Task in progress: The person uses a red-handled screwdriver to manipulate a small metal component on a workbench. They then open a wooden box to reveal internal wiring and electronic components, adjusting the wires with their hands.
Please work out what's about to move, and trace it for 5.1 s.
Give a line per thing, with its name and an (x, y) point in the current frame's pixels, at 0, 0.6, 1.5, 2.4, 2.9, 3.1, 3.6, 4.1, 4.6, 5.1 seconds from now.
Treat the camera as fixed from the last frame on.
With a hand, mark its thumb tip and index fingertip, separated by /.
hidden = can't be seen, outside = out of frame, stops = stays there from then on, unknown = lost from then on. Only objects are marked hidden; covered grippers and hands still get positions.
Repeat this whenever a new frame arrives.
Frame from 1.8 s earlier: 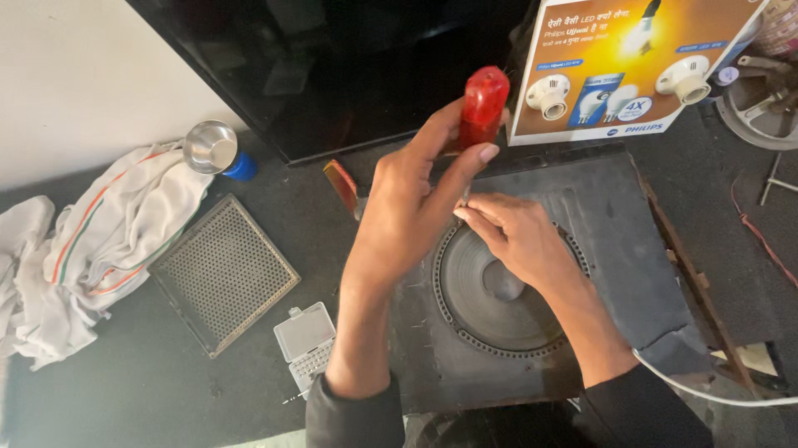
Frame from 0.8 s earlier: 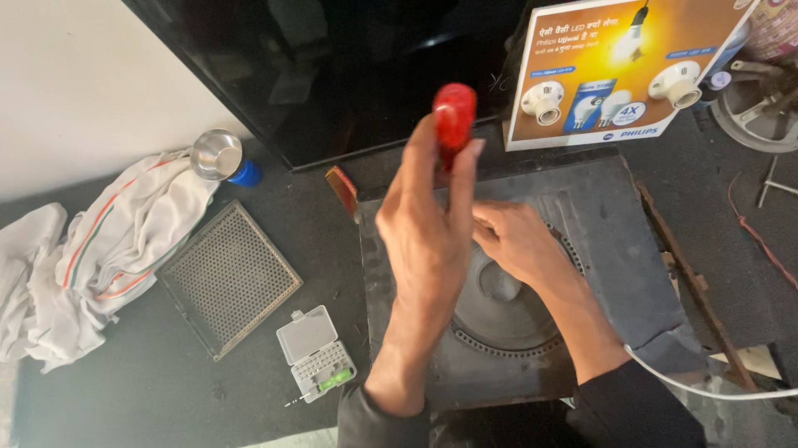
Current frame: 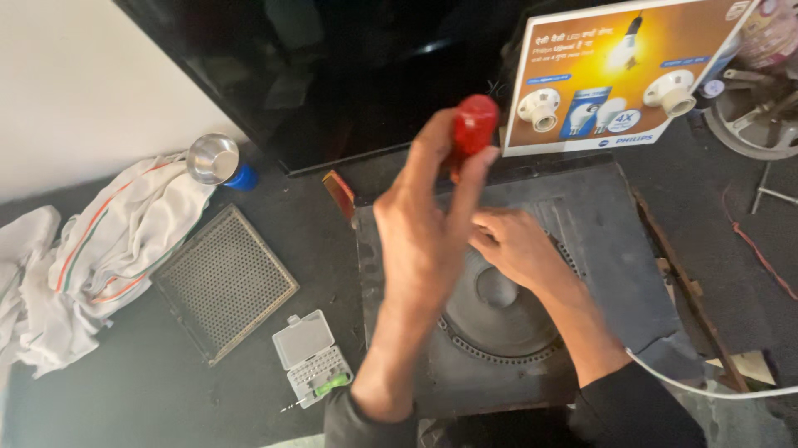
red-handled screwdriver: (471, 142) (466, 150) (458, 144) (458, 146) (458, 146) (465, 161) (455, 139) (460, 138) (455, 171) (422, 129)
left hand: (488, 155)/(450, 107) (503, 151)/(469, 113) (507, 112)/(500, 145) (493, 87)/(477, 142) (480, 102)/(490, 136) (488, 118)/(494, 141) (491, 89)/(495, 114) (468, 79)/(485, 125) (486, 95)/(468, 144) (442, 63)/(460, 114)
right hand: (468, 233)/(473, 227) (465, 231)/(475, 226) (464, 233)/(466, 222) (452, 230)/(461, 215) (461, 231)/(458, 213) (469, 235)/(463, 215) (459, 226)/(461, 214) (457, 230)/(459, 217) (452, 224)/(445, 217) (454, 226)/(455, 205)

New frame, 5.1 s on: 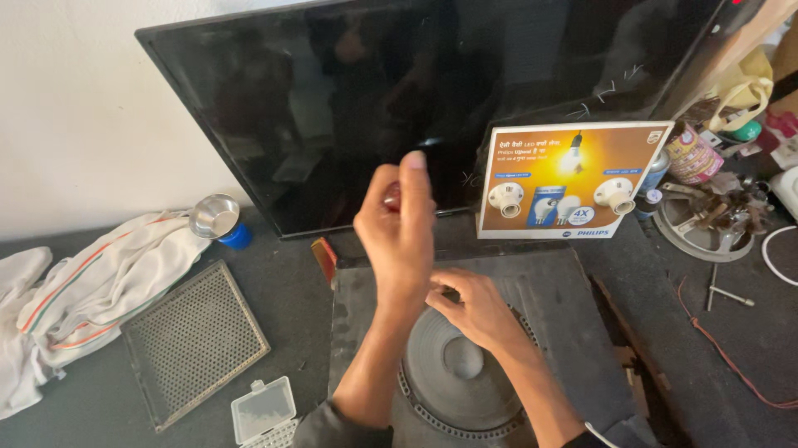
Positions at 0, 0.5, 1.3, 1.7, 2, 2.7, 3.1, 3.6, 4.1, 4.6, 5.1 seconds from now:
red-handled screwdriver: (399, 209) (424, 235) (424, 223) (428, 222) (426, 226) (435, 227) (429, 230) (415, 233) (410, 238) (421, 229) (419, 222)
left hand: (416, 164)/(429, 201) (461, 197)/(448, 224) (428, 188)/(439, 205) (440, 219)/(425, 180) (448, 228)/(416, 210) (450, 232)/(415, 199) (440, 236)/(431, 187) (439, 234)/(407, 206) (432, 224)/(395, 216) (445, 220)/(409, 215) (433, 226)/(399, 203)

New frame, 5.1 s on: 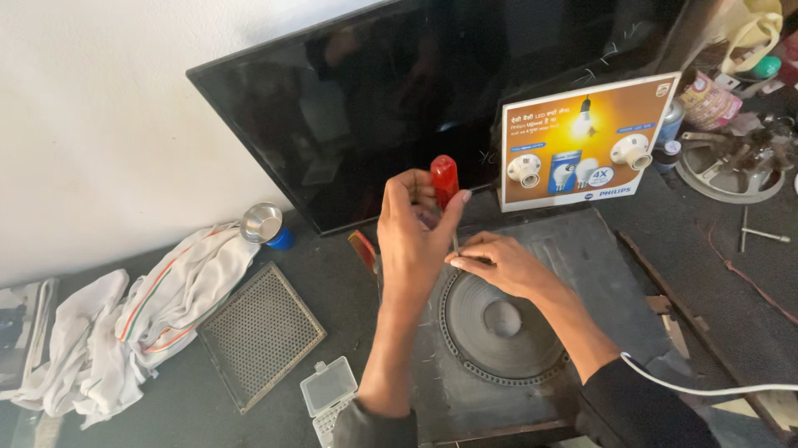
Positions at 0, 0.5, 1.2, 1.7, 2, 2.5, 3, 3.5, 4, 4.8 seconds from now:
left hand: (459, 196)/(427, 180) (472, 197)/(442, 169) (462, 193)/(424, 174) (461, 200)/(447, 164) (477, 196)/(456, 165) (467, 208)/(452, 174) (466, 201)/(449, 167) (468, 196)/(434, 168) (469, 203)/(441, 158) (468, 201)/(453, 156)

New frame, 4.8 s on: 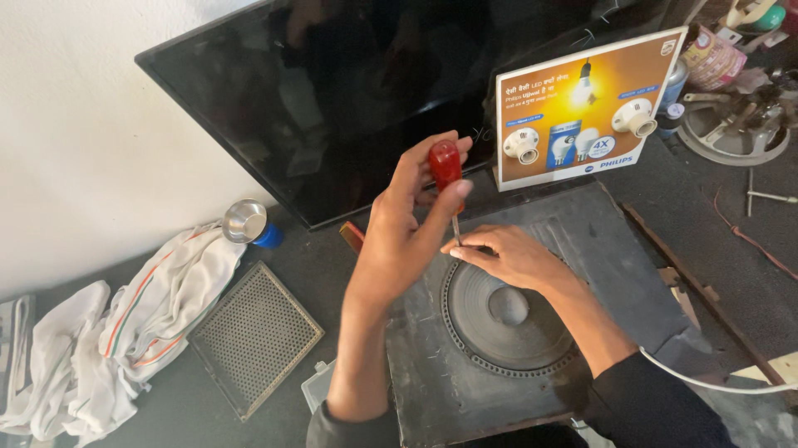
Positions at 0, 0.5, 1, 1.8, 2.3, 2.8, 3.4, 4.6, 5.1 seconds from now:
left hand: (468, 190)/(447, 140) (470, 191)/(450, 145) (474, 182)/(437, 139) (463, 177)/(435, 128) (463, 174)/(424, 143) (463, 179)/(427, 146) (465, 184)/(439, 141) (462, 188)/(426, 144) (465, 182)/(426, 149)

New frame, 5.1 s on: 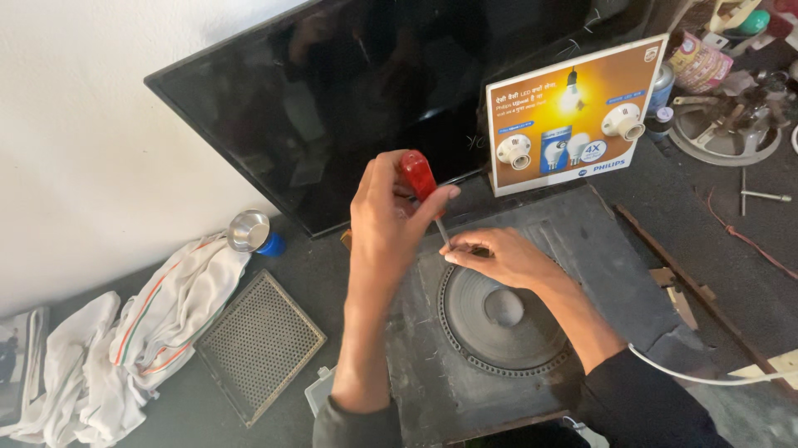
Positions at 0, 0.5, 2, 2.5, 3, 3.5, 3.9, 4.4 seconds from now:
red-handled screwdriver: (425, 188) (424, 190) (427, 191) (426, 188) (433, 185) (426, 193) (414, 197) (425, 287)
left hand: (453, 188)/(416, 157) (447, 193)/(410, 163) (454, 204)/(432, 155) (447, 201)/(430, 164) (455, 198)/(432, 163) (446, 204)/(424, 171) (433, 205)/(412, 166) (444, 303)/(429, 258)
right hand: (448, 258)/(444, 252) (447, 259)/(446, 253) (450, 257)/(449, 251) (450, 257)/(446, 252) (450, 257)/(447, 251) (450, 259)/(447, 251) (450, 276)/(447, 270) (462, 355)/(454, 346)

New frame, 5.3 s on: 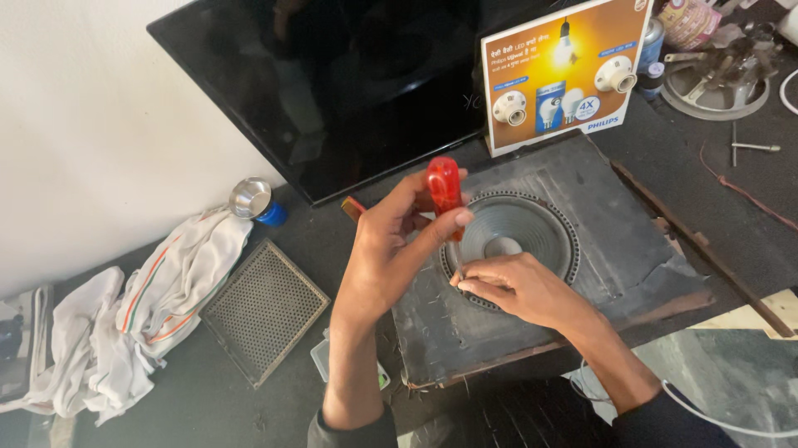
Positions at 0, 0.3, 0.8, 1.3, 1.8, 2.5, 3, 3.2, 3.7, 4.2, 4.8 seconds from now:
red-handled screwdriver: (449, 204) (452, 216) (447, 219) (431, 227) (443, 220) (443, 256) (436, 298) (413, 305) (426, 281) (434, 300) (411, 312)
left hand: (466, 221)/(455, 174) (464, 235)/(464, 183) (467, 235)/(445, 187) (443, 244)/(446, 205) (470, 200)/(465, 217) (454, 229)/(460, 259) (445, 291)/(454, 309) (407, 294)/(435, 304) (435, 260)/(440, 293) (438, 289)/(463, 300) (392, 306)/(426, 298)
right hand: (465, 288)/(455, 278) (465, 292)/(459, 282) (463, 295)/(462, 286) (458, 296)/(458, 284) (463, 297)/(464, 287) (466, 306)/(463, 289) (466, 313)/(462, 292) (460, 309)/(461, 294) (458, 308)/(457, 295) (473, 300)/(462, 283) (475, 302)/(453, 296)

